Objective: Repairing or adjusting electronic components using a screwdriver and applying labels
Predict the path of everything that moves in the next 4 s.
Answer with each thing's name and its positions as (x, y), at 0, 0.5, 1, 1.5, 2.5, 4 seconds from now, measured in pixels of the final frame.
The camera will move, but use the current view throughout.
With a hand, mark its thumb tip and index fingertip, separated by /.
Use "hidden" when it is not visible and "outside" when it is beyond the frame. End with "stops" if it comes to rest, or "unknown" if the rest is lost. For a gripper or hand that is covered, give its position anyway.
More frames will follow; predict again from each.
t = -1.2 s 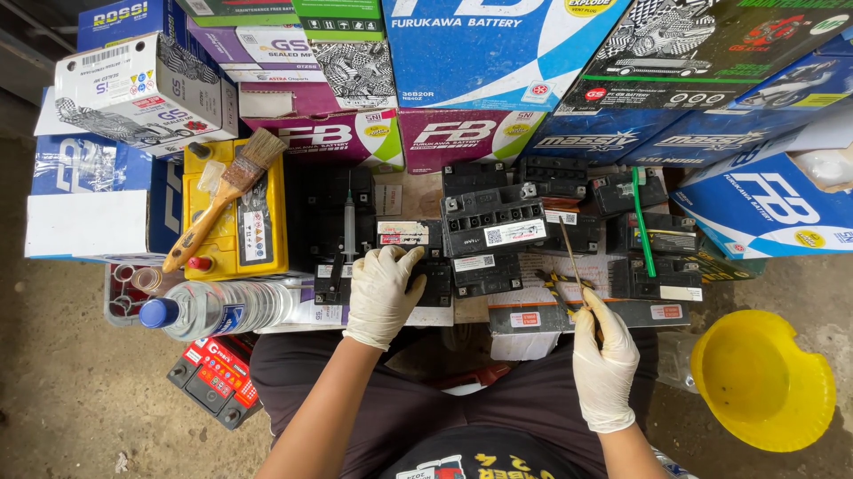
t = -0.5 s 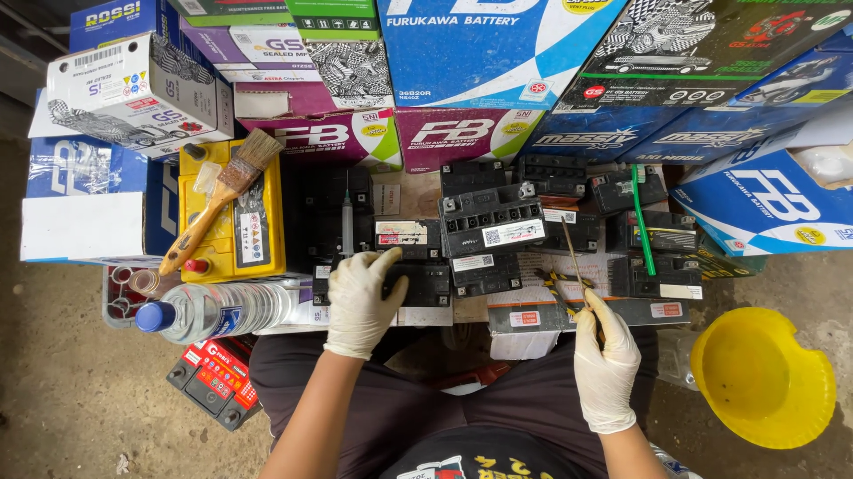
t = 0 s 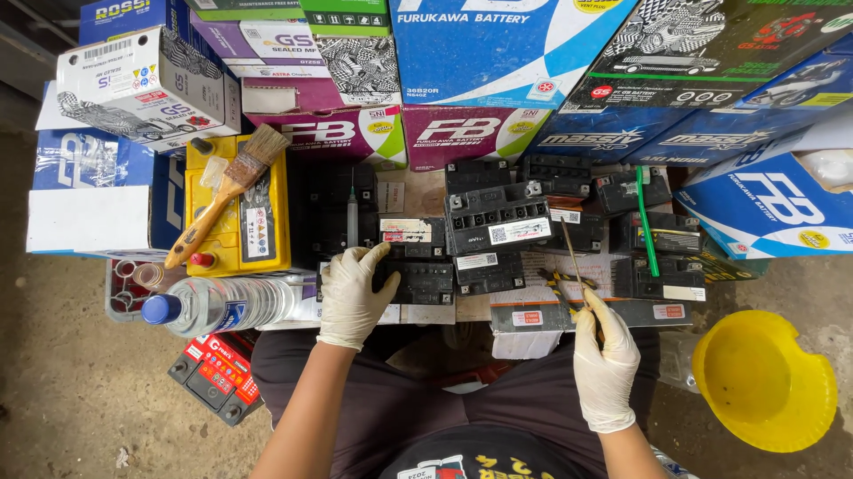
screwdriver with black and orange handle: (580, 282) (580, 282) (581, 282) (581, 282) (582, 277) (562, 202)
left hand: (393, 275)/(385, 245) (400, 278)/(394, 244) (414, 277)/(398, 236) (405, 279)/(391, 238) (407, 278)/(391, 242) (336, 292)/(333, 265)
right hand: (589, 316)/(588, 294) (589, 316)/(589, 293) (589, 315)/(589, 292) (589, 315)/(588, 293) (582, 306)/(585, 284) (594, 277)/(592, 258)

